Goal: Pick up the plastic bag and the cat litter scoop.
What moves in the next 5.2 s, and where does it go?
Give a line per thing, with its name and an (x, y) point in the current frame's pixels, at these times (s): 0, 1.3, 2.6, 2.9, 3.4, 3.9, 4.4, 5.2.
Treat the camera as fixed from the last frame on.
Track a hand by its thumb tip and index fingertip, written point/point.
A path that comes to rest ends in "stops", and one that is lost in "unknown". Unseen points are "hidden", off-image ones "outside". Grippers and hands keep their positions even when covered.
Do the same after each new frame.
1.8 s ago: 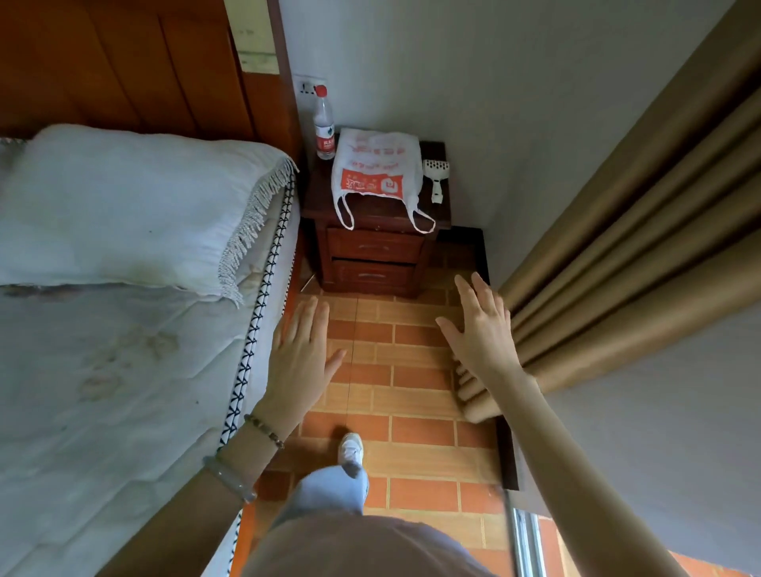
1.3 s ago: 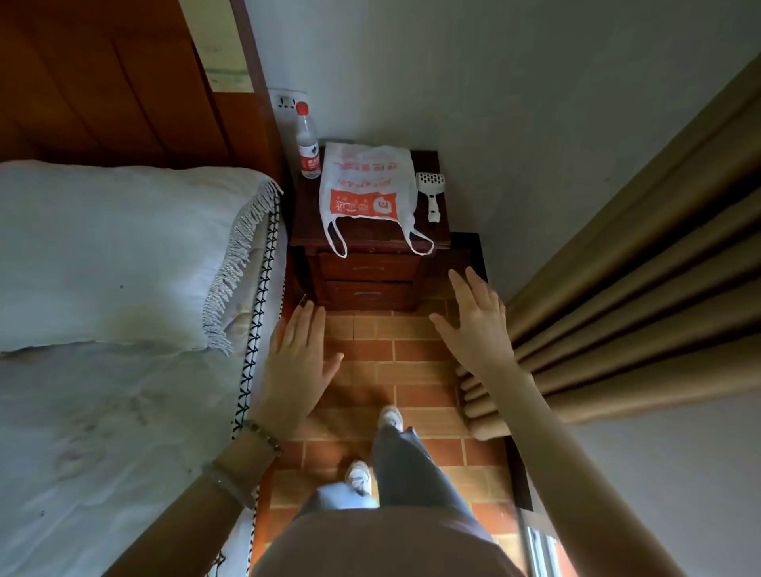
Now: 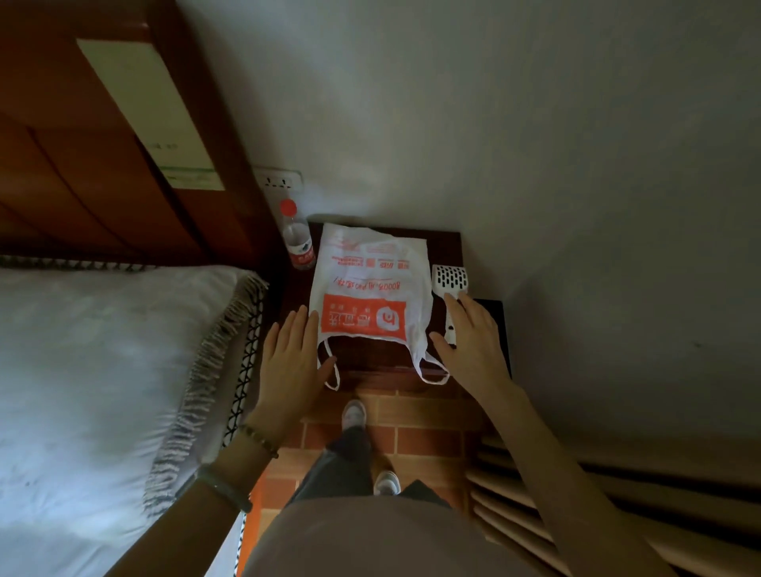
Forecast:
white plastic bag with red print: (371, 289) (371, 289) (375, 286) (383, 267) (362, 242) (321, 280) (248, 545) outside
white slotted litter scoop: (449, 285) (449, 285) (455, 281) (467, 261) (443, 220) (378, 224) (247, 384) outside
left hand: (330, 366)/(308, 321) (339, 326)/(324, 291) (337, 284)/(330, 289) (351, 259)/(351, 263) (339, 234)/(339, 232) (301, 293)/(295, 295) outside unknown
right hand: (432, 335)/(449, 297) (436, 288)/(449, 268) (453, 304)/(462, 306) (467, 286)/(471, 289) (456, 251)/(458, 254) (421, 255)/(421, 252) (319, 389)/(317, 382) outside

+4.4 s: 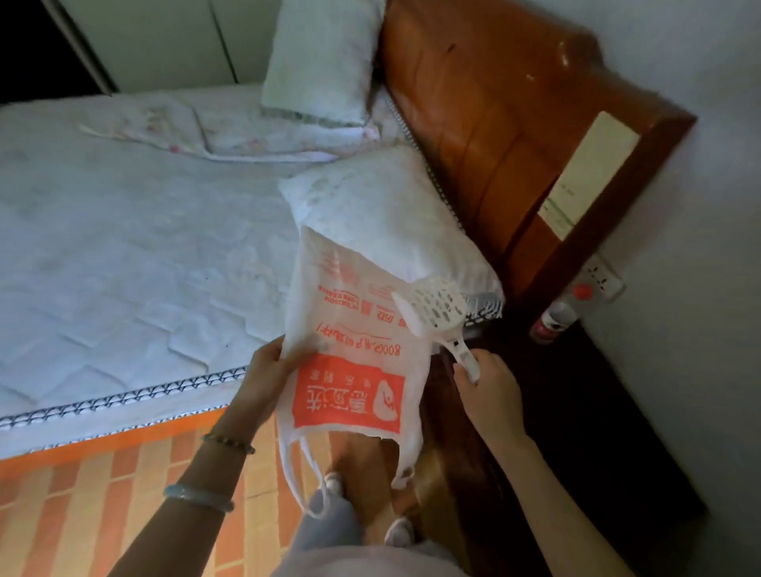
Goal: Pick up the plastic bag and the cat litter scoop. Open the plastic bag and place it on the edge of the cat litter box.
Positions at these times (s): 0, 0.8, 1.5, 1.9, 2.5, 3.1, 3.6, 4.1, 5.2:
white plastic bag with red print: (356, 347) outside outside outside outside outside outside outside outside
white slotted litter scoop: (436, 315) outside outside outside outside outside outside outside outside
left hand: (322, 351)/(320, 351) outside outside outside outside outside outside outside outside
right hand: (459, 362)/(462, 360) (26, 408)/(42, 390) outside outside outside outside outside outside outside

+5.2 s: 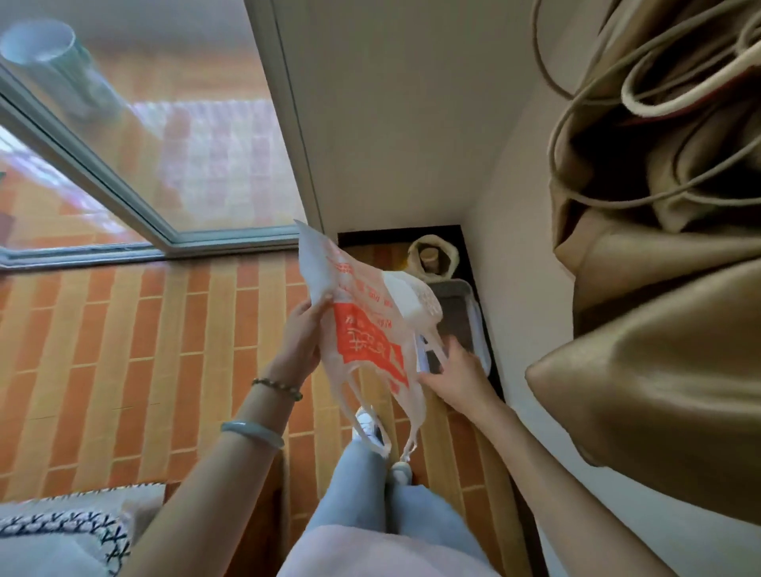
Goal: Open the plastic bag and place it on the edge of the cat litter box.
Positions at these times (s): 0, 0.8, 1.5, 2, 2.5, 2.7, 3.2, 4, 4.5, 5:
white plastic bag with red print: (363, 321) (357, 314) (367, 348) (378, 354) (384, 350) (385, 350) (387, 356) (378, 358) stops
white slotted litter scoop: (416, 306) (378, 307) (371, 315) (408, 311) (428, 309) (419, 309) (420, 314) (410, 315) (416, 313) (409, 322)
left hand: (338, 295)/(344, 301) (346, 312)/(347, 310) (372, 341)/(367, 331) (346, 339)/(348, 338) (358, 349)/(359, 336) (359, 338)/(357, 342) (349, 329)/(334, 328) (360, 333)/(360, 330) (355, 332)/(361, 336) (339, 337)/(350, 334)
right hand: (410, 366)/(429, 346) (378, 331)/(380, 332) (368, 335)/(363, 339) (402, 332)/(399, 332) (410, 332)/(410, 328) (410, 336)/(408, 334) (410, 335)/(407, 338) (401, 332)/(409, 338) (413, 341)/(408, 338) (408, 354)/(412, 348)

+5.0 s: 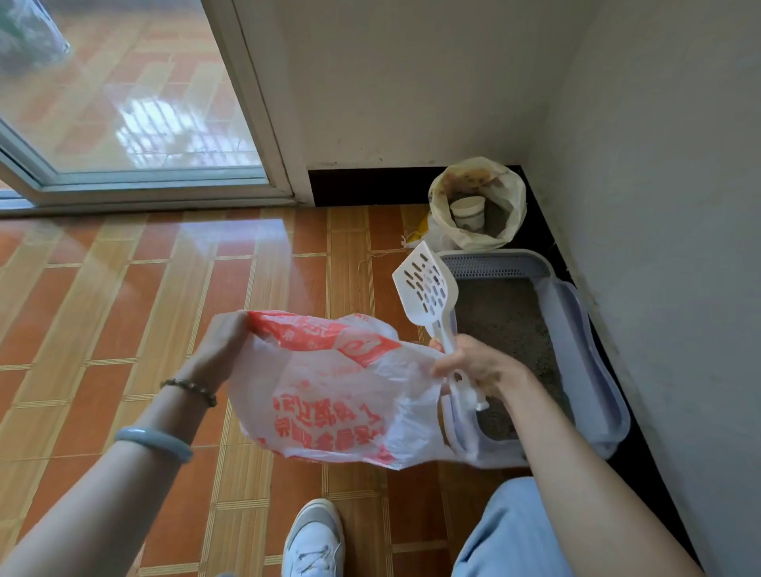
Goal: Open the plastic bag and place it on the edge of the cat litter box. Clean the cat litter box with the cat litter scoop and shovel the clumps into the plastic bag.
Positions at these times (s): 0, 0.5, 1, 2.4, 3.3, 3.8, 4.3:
white plastic bag with red print: (339, 387) (360, 397) (373, 366) (382, 347) (373, 361) (360, 371) (378, 359)
white slotted litter scoop: (428, 292) (444, 281) (476, 297) (520, 347) (475, 337) (504, 322) (527, 303)
left hand: (256, 328)/(284, 322) (302, 377)/(301, 350) (330, 372)/(272, 352) (353, 304)/(402, 292) (367, 303)/(387, 297) (344, 317)/(357, 322) (337, 296)/(383, 302)
right hand: (427, 377)/(436, 362) (440, 363)/(445, 346) (437, 345)/(438, 330) (524, 388)/(528, 378) (476, 349)/(480, 367) (520, 352)/(526, 364) (545, 339)/(550, 352)

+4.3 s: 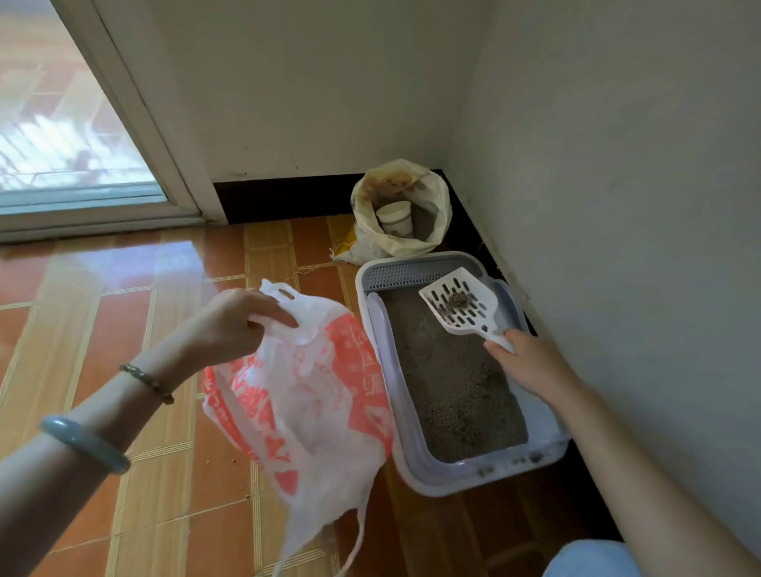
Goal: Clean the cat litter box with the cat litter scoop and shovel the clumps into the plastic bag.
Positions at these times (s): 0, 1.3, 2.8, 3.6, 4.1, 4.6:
white plastic bag with red print: (303, 393) (357, 387) (334, 361) (324, 375) (332, 362) (320, 371)
white slotted litter scoop: (464, 306) (388, 318) (446, 356) (405, 318) stops
small gray-brown litter clump: (459, 300) (375, 335) hidden (313, 400) stops
left hand: (245, 323)/(302, 324) (305, 334)/(342, 300) (249, 319)/(297, 306) (252, 320)/(291, 301) (264, 322)/(301, 304) (260, 325)/(291, 305)
right hand: (486, 341)/(493, 355) (434, 346)/(450, 344) (469, 365)/(476, 369) (411, 331)/(417, 335) (406, 341)/(415, 340) (425, 350)/(430, 352)

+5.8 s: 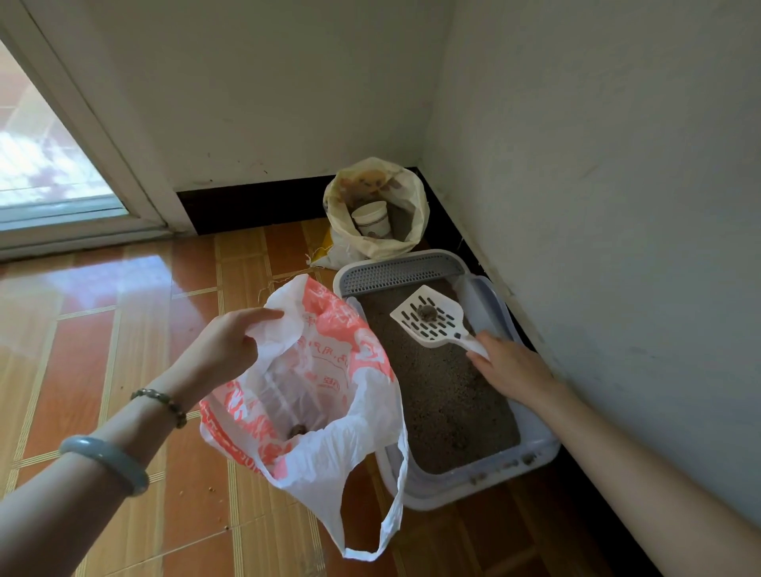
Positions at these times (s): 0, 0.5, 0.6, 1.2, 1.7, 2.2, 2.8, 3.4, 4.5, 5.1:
white slotted litter scoop: (433, 320) (436, 320) (433, 304) (334, 334) (361, 283) (483, 389) (469, 382) (428, 375) (423, 314) (436, 322)
round gray-brown litter clump: (427, 313) (433, 313) (434, 296) (318, 357) hidden hidden hidden hidden hidden hidden
left hand: (243, 334)/(282, 311) (248, 336)/(286, 309) (248, 335)/(287, 308) (239, 335)/(279, 305) (236, 337)/(278, 305) (244, 335)/(287, 307) (245, 338)/(291, 313) (246, 338)/(288, 316) (255, 341)/(288, 313) (257, 340)/(291, 310)
right hand: (469, 351)/(474, 344) (473, 347)/(475, 340) (475, 333)/(479, 329) (415, 347)/(414, 335) (420, 310)/(421, 307) (514, 379)/(524, 374) (493, 395)/(502, 395) (440, 385)/(448, 391) (452, 354)/(461, 359) (468, 355)/(478, 364)

